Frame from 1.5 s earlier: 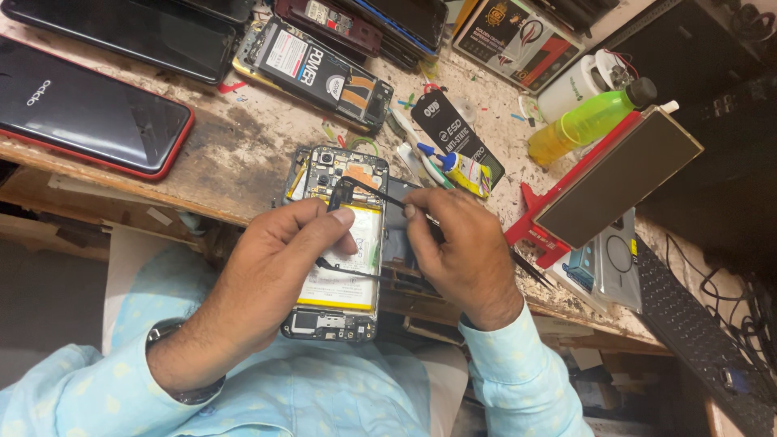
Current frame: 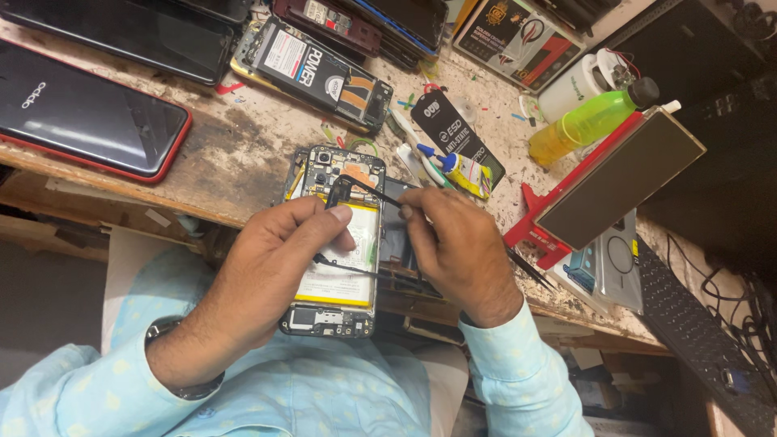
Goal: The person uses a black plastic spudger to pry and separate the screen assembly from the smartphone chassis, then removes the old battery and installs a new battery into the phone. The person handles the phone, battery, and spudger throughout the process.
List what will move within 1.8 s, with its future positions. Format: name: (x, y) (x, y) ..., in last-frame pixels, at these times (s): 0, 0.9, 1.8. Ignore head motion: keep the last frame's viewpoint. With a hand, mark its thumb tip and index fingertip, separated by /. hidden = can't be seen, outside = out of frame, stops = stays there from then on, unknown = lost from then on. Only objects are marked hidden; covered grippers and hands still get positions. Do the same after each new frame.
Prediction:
opened smartphone chassis with white battery: (335, 243) (334, 239) (342, 198)
thin black plastic phone frame: (390, 237) (389, 237) (448, 222)
left hand: (337, 216)/(343, 252) (337, 213)/(344, 249) (332, 197)/(348, 205)
right hand: (410, 213)/(409, 202) (417, 210)/(408, 196) (497, 222)/(487, 206)

